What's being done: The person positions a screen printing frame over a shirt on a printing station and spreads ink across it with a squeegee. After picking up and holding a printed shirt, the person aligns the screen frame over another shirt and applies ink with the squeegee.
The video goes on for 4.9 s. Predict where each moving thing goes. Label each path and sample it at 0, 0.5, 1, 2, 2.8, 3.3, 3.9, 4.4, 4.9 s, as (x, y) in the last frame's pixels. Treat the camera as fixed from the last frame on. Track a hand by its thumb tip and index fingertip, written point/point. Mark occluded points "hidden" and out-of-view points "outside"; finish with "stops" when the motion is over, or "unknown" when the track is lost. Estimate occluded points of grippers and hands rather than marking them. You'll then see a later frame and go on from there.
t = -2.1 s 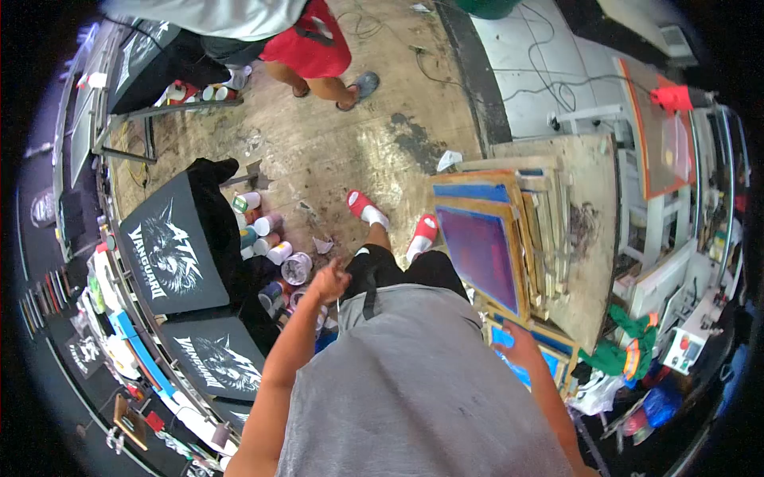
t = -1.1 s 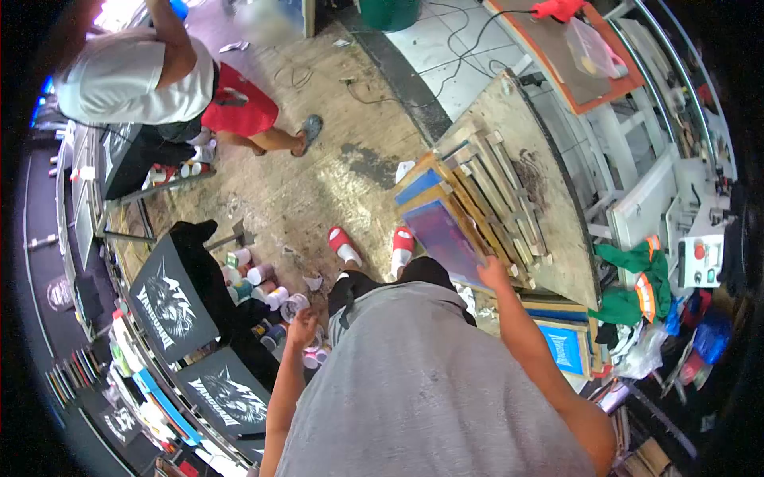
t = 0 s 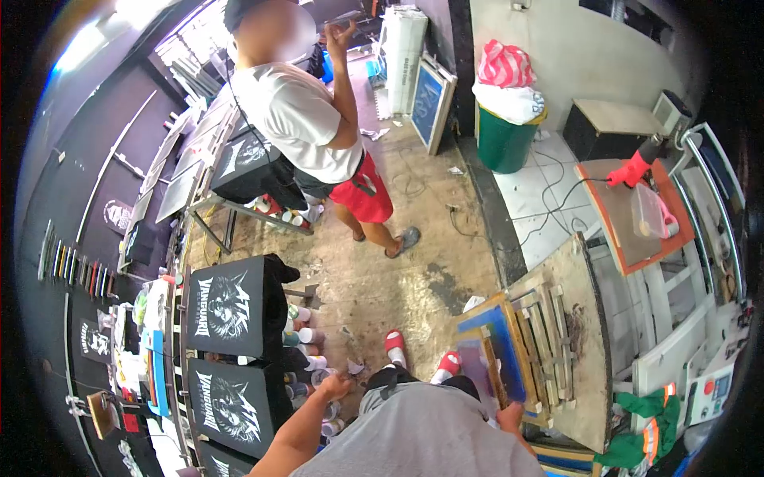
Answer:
red mesh screen printing frame: (480, 373) (475, 368) (450, 353) (353, 347) (405, 362) (372, 353) (363, 358) (365, 372) (360, 414)
small white rag: hidden hidden hidden (334, 371) (480, 395) outside outside outside hidden
left hand: (350, 379)/(347, 375) (348, 396)/(346, 390) (340, 427)/(337, 415) (233, 388)/(243, 385) (285, 431)/(295, 431) (265, 403)/(275, 401) (300, 392)/(304, 383) (315, 411)/(315, 399) outside
right hand: (499, 407)/(510, 404) (476, 397)/(487, 390) (434, 355)/(454, 346) (470, 411)/(470, 400) (472, 404)/(493, 372) outside outside outside (550, 465)/(550, 464)

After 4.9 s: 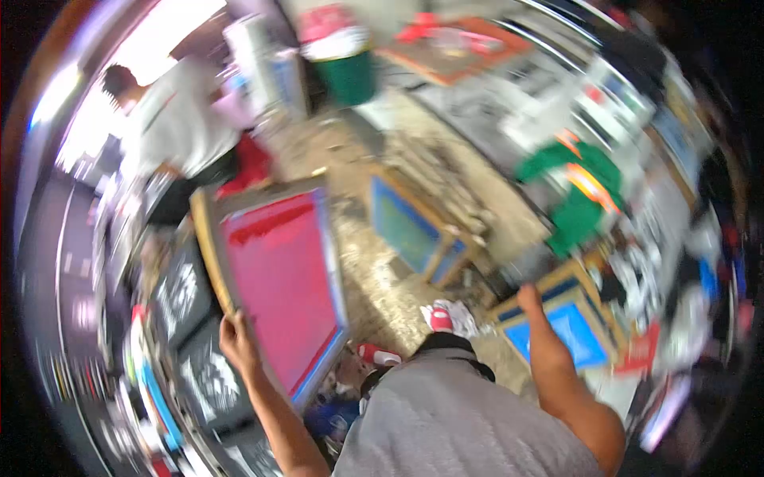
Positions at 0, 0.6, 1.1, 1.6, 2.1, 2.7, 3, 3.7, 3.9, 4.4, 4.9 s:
red mesh screen printing frame: (278, 290) (250, 352) (230, 405) (261, 456) (272, 472) stops
left hand: (236, 310)/(240, 308) (203, 426)/(211, 417) outside outside outside outside outside outside outside (363, 457)/(368, 455) (310, 376)/(311, 380)
right hand: (516, 287)/(518, 289) (358, 282)/(358, 281) (285, 356)/(299, 351) (233, 410)/(250, 402) (236, 430)/(250, 421) (246, 424)/(250, 419) (247, 417)/(250, 411) (268, 404)/(277, 400) (295, 368)/(298, 361) (380, 332)/(386, 327) (382, 251)/(382, 254)

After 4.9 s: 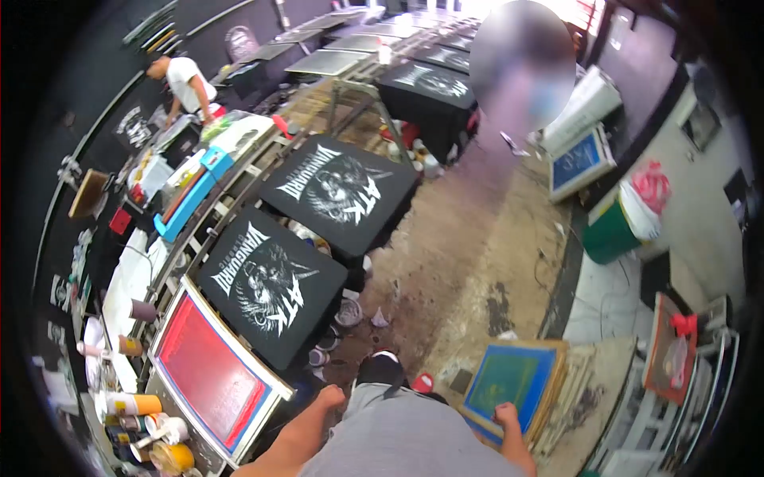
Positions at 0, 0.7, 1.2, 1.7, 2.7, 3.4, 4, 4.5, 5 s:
left hand: (342, 393)/(338, 393) (425, 171)/(424, 179) (415, 139)/(413, 140) (366, 124)/(367, 125) (278, 72)/(280, 74) (233, 91)/(233, 93) (226, 106)/(226, 109) (231, 99)/(233, 101) (244, 102)/(246, 103)
right hand: (496, 406)/(494, 407) (525, 272)/(527, 276) (516, 158)/(516, 161) (423, 126)/(420, 128) (313, 65)/(314, 68) (272, 70)/(273, 71) (204, 58)/(202, 56) (194, 66)/(191, 66) (189, 58)/(186, 57)

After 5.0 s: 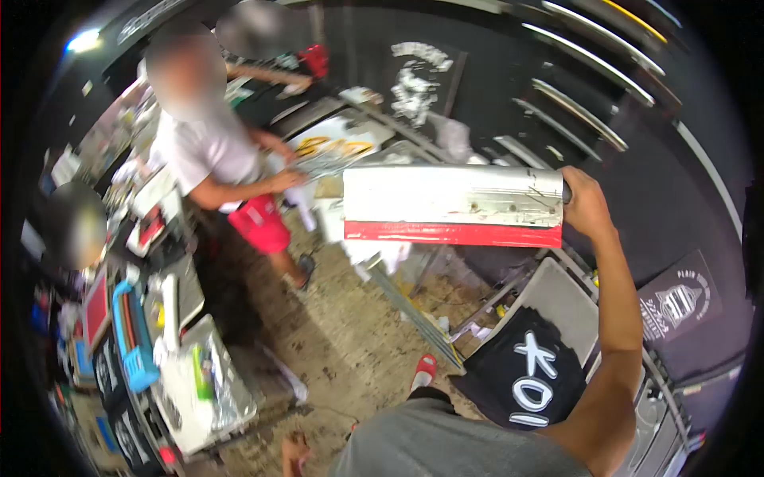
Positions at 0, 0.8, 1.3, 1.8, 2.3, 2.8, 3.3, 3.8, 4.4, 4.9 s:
metal squeegee with red blade: (454, 206) (194, 430) hidden hidden hidden hidden hidden hidden hidden (78, 415)
left hand: (300, 432)/(301, 433) outside unknown
right hand: (561, 195)/(561, 177) (129, 383)/(113, 384) (155, 415)/(147, 412) (173, 459)/(172, 461) (150, 458)/(151, 461) (127, 436)/(128, 437) unknown

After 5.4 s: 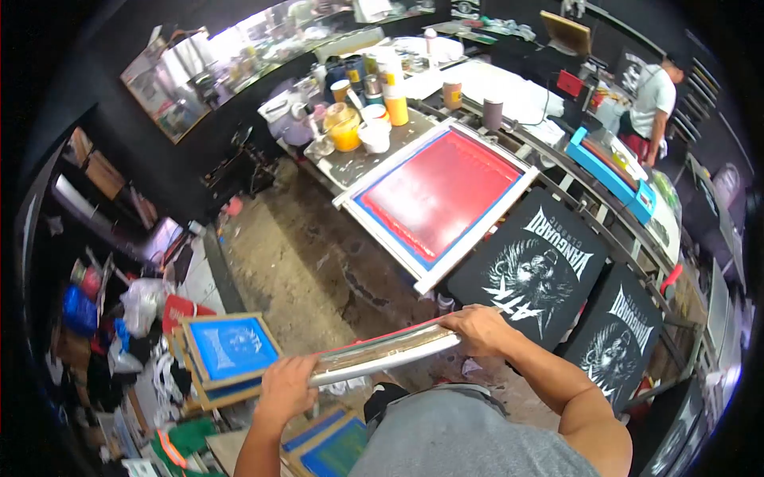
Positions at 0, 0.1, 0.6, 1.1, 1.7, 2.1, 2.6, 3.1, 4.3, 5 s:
metal squeegee with red blade: (382, 354) (367, 322) (362, 230) (381, 208) (385, 206) (386, 211) (392, 208) (386, 211) (474, 140) (476, 141)
left hand: (313, 382)/(316, 361) (300, 344)/(304, 324) (312, 208)/(323, 206) (343, 181)/(349, 181) (355, 182)/(361, 182) (358, 185)/(365, 186) (360, 181)/(370, 184) (355, 183)/(361, 186) (439, 122)/(446, 123) (445, 121)/(449, 124)
right hand: (463, 339)/(444, 323) (447, 319)/(432, 303) (407, 265)/(409, 249) (414, 247)/(422, 236) (419, 238)/(422, 232) (420, 243)/(424, 236) (427, 239)/(429, 235) (421, 244)/(425, 240) (507, 162)/(509, 159) (506, 162)/(510, 162)

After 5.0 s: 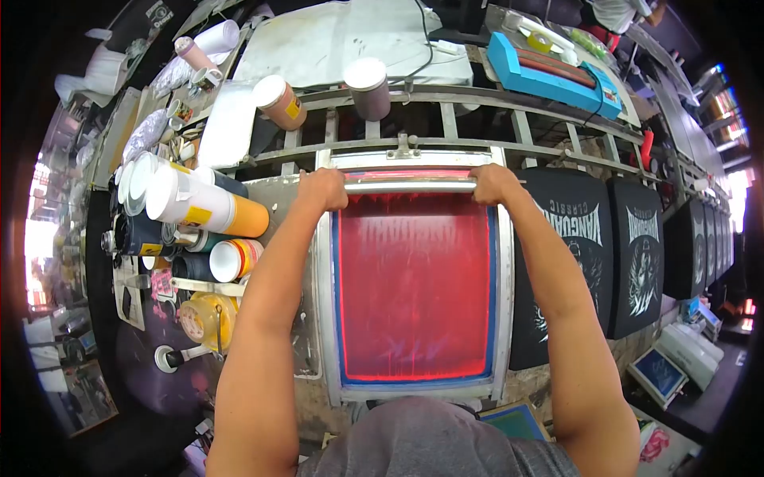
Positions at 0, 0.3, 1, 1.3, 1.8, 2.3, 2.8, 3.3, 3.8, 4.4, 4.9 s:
metal squeegee with red blade: (409, 185) (410, 213) (413, 299) (414, 335) (415, 385) (413, 336) (411, 175) (413, 216) (416, 278) (415, 352) (416, 392)
left hand: (334, 191)/(338, 182) (335, 216)/(339, 206) (336, 305)/(342, 292) (339, 340)/(343, 328) (344, 388)/(347, 378) (332, 340)/(338, 327) (336, 185)/(341, 174) (335, 221)/(341, 209) (337, 285)/(347, 267) (342, 356)/(346, 343) (346, 395)/(349, 383)
right hand: (480, 192)/(474, 177) (481, 220)/(476, 202) (480, 306)/(478, 286) (480, 340)/(478, 322) (477, 381)/(473, 368) (488, 334)/(484, 322) (483, 183)/(476, 171) (482, 221)/(478, 205) (482, 285)/(481, 266) (479, 355)/(479, 337) (476, 390)/(477, 374)

